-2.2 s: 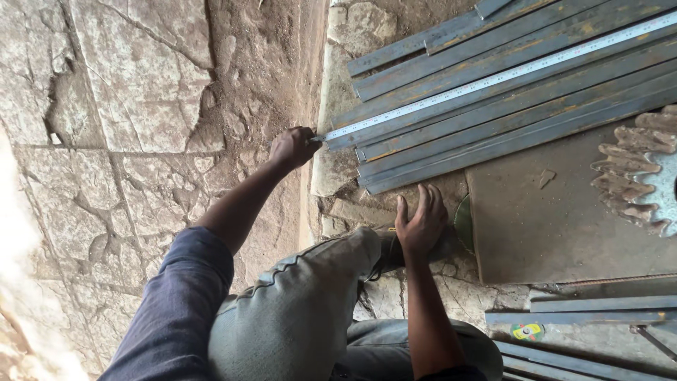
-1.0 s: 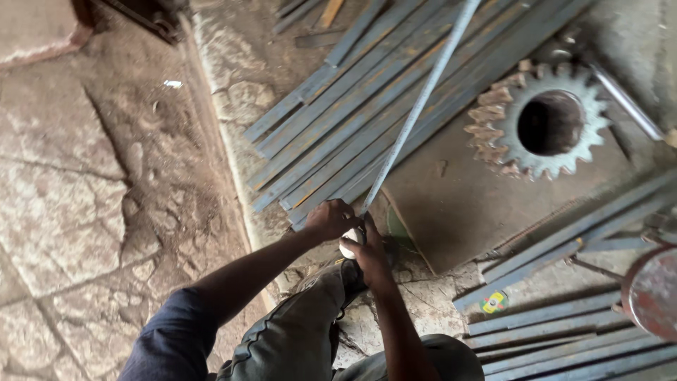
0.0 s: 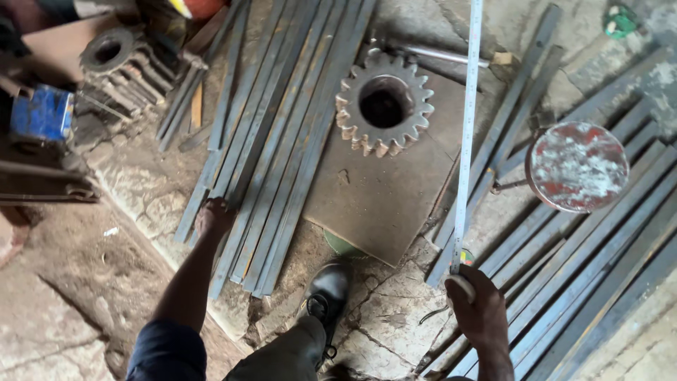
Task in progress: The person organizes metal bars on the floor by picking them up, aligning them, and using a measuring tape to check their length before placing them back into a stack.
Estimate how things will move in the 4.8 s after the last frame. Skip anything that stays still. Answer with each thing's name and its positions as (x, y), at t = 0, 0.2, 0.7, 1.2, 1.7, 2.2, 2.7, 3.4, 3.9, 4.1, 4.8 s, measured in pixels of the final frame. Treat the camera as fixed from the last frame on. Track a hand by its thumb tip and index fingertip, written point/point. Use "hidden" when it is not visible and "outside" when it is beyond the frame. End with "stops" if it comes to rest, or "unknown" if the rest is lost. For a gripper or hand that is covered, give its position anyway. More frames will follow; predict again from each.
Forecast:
white tape measure: (459, 288) (471, 315) (484, 323) (489, 316) (501, 299) (476, 275) (479, 283) (463, 276) (474, 289) (496, 308) (521, 358)
long flat steel bar with rust spots: (267, 97) (270, 91) (343, 103) (394, 113) (392, 120) stops
long blue-grey flat steel bar: hidden hidden hidden hidden hidden hidden (268, 143) (268, 143) (275, 85) (267, 88) (343, 98)
left hand: (235, 209)/(225, 201) (229, 203)/(223, 207) (288, 196)/(282, 209) (350, 186)/(351, 160) (229, 233)/(223, 226) (247, 215)/(241, 201) (275, 182)/(248, 173) (264, 169)/(246, 176) (244, 167)/(238, 170) (236, 166)/(224, 176) (338, 132)/(331, 131)
right hand: (450, 284)/(455, 272) (463, 309)/(469, 296) (476, 318)/(481, 305) (481, 306)/(486, 295) (490, 284)/(496, 282) (468, 264)/(472, 260) (473, 273)/(480, 265) (458, 269)/(465, 257) (470, 283)/(478, 271) (488, 299)/(496, 288) (517, 347)/(526, 336)

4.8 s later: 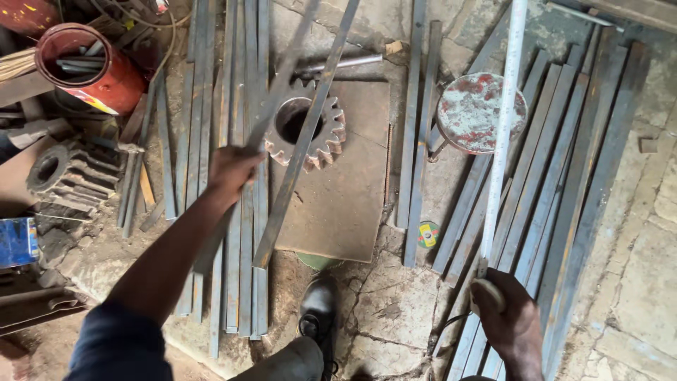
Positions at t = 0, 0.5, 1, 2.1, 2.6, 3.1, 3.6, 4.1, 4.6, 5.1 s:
white tape measure: (486, 295) (499, 312) (496, 310) (476, 282) (422, 240) (399, 227) (387, 230) (354, 189) (335, 186) (305, 261)
long blue-grey flat steel bar: (259, 129) (301, 136) (302, 145) (266, 140) (235, 180) (220, 192) stops
shorter flat steel bar: hidden hidden hidden hidden hidden (211, 190) (210, 161) (235, 114) (243, 114) (256, 132)
left hand: (263, 159)/(257, 161) (307, 159)/(283, 155) (308, 161)/(287, 147) (259, 187)/(249, 194) (241, 245)/(230, 246) (217, 275)/(201, 267) (206, 261)/(206, 257) (242, 177)/(242, 168) (254, 175)/(256, 167) (238, 165)/(267, 161)
right hand: (477, 286)/(485, 274) (491, 305)/(498, 290) (484, 300)/(493, 290) (465, 275)/(470, 264) (415, 235)/(418, 226) (391, 223)/(391, 216) (377, 229)/(377, 218) (344, 187)/(345, 183) (323, 183)/(326, 182) (291, 255)/(290, 255)

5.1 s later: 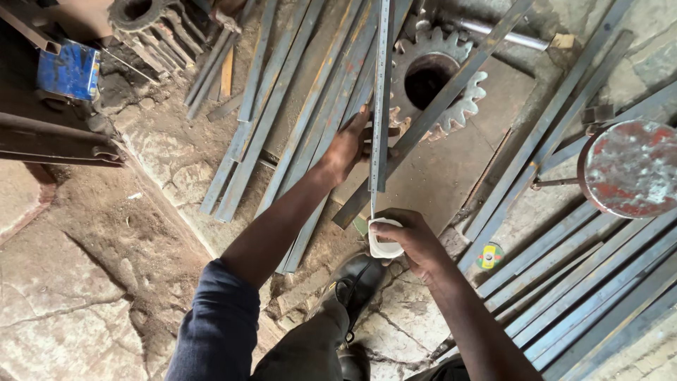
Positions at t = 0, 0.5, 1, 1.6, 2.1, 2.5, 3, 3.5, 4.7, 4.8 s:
white tape measure: (385, 238) (379, 237) (400, 227) (439, 250) (447, 240) (454, 242) (443, 246) (459, 249) (483, 302) (466, 296)
shorter flat steel bar: (385, 74) (385, 78) (329, 68) (279, 64) stops
grey flat steel bar: hidden hidden hidden hidden (278, 92) (279, 78) (319, 97) (377, 98) (400, 102) (408, 114)
left hand: (361, 107)/(384, 113) (360, 105)/(382, 110) (327, 122)/(318, 119) (223, 160)/(210, 157) (243, 170)/(220, 163) (250, 171)/(232, 181) (297, 166)/(331, 184) (376, 164)/(409, 173) (411, 165)/(445, 189) (409, 159)/(451, 190)
right hand: (375, 226)/(369, 224) (367, 228)/(366, 225) (388, 219)/(389, 214) (427, 239)/(434, 228) (439, 232)/(443, 219) (447, 233)/(452, 220) (432, 235)/(433, 228) (443, 238)/(444, 237) (461, 287)/(466, 282) (450, 289)/(454, 286)

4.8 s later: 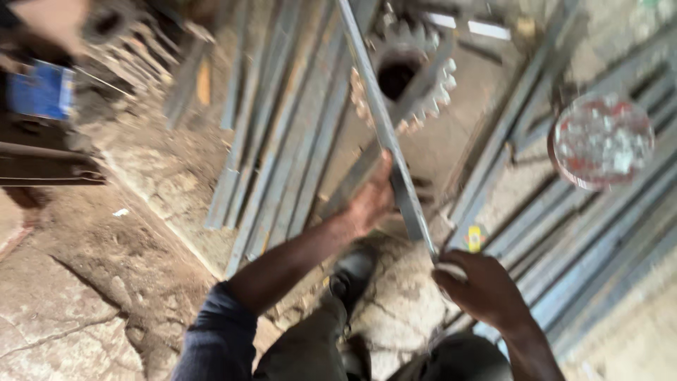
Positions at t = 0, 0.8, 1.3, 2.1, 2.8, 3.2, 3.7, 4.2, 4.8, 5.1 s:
white tape measure: (449, 278) (437, 281) (452, 258) (443, 237) (457, 247) (463, 250) (472, 260) (467, 258) (463, 233) (459, 237)
grey flat steel bar: (381, 111) (388, 133) (297, 118) (282, 129) (299, 125) stops
dark flat steel bar: hidden hidden hidden hidden hidden hidden hidden (289, 78) (355, 74) (394, 78)
left hand: (383, 153)/(426, 179) (382, 157)/(413, 169) (304, 186)/(310, 192) (255, 245)/(249, 236) (245, 193)/(222, 182) (252, 194)/(233, 184) (257, 188)/(244, 180) (283, 182)/(268, 172) (355, 129)/(354, 126) (397, 131)/(397, 118)
right hand: (433, 274)/(438, 271) (424, 278)/(430, 270) (438, 253)/(445, 241) (432, 229)/(437, 217) (446, 240)/(450, 227) (452, 244)/(458, 230) (460, 251)/(463, 244) (456, 250)/(460, 242) (454, 225)/(457, 216) (448, 229)/(449, 222)

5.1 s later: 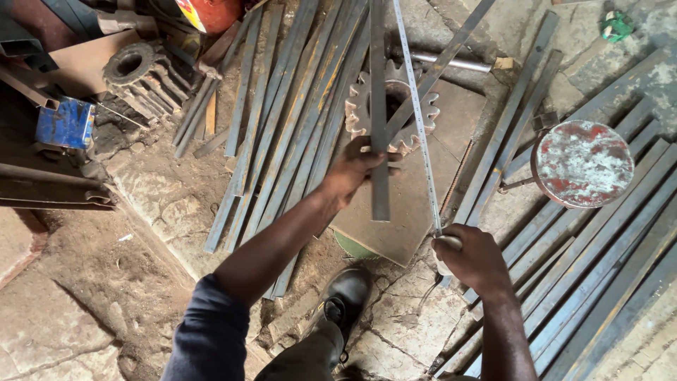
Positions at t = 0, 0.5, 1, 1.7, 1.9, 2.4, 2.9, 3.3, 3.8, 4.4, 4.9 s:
white tape measure: (446, 252) (451, 236) (429, 238) (416, 239) (424, 233) (454, 249) (465, 241) (468, 243) (464, 240) (475, 242) (472, 244)
long blue-grey flat steel bar: (291, 132) (291, 132) (291, 132) (291, 132) (291, 132) (291, 132) (291, 132) (280, 143) (275, 134) (265, 139) (272, 156)
dark flat steel bar: (378, 104) (387, 85) (390, 95) (389, 99) (382, 99) (266, 107) (234, 148) stops
left hand: (380, 150)/(382, 139) (395, 137)/(397, 129) (385, 130)/(397, 133) (385, 125)/(403, 135) (373, 120)/(393, 139) (263, 173)/(253, 165) (254, 220)/(243, 209) (266, 213)/(256, 213) (246, 213)/(245, 213) (272, 205)/(265, 201) (267, 194)/(260, 200)
right hand: (435, 244)/(437, 238) (440, 229)/(446, 225) (417, 231)/(421, 225) (408, 231)/(409, 225) (416, 226)/(415, 222) (447, 242)/(448, 236) (455, 232)/(462, 221) (457, 234)/(463, 223) (455, 230)/(460, 221) (466, 235)/(471, 225) (464, 235)/(470, 224)

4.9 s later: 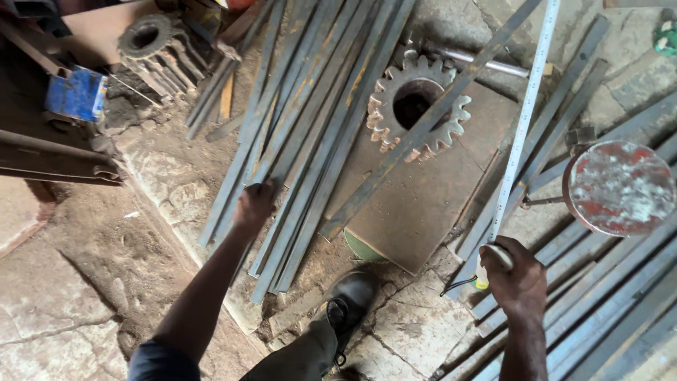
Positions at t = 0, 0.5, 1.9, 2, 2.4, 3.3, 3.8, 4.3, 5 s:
white tape measure: (493, 262) (469, 276) (446, 364) (446, 367) (440, 362) (484, 358) (524, 347) (518, 329) (521, 340)
long dark flat steel bar: (301, 132) (354, 141) (409, 188) (412, 191) (408, 188) (414, 171) (287, 141) (311, 88) (376, 108)
grey flat steel bar: (298, 134) (355, 155) (447, 209) (453, 214) (471, 225) (459, 191) (383, 174) (400, 157) (400, 157)
left hand: (280, 187)/(271, 192) (337, 172)/(351, 200) (400, 187)/(436, 207) (401, 184)/(436, 206) (403, 184)/(433, 208) (410, 188)/(428, 209) (276, 199)/(268, 177) (255, 196)/(251, 182) (362, 158)/(361, 142)
right hand: (486, 252)/(493, 240) (462, 267)/(461, 260) (434, 358)/(436, 352) (434, 358)/(437, 353) (430, 361)/(437, 350) (470, 353)/(474, 337) (510, 339)/(529, 316) (504, 324)/(532, 296) (511, 333)/(543, 305)

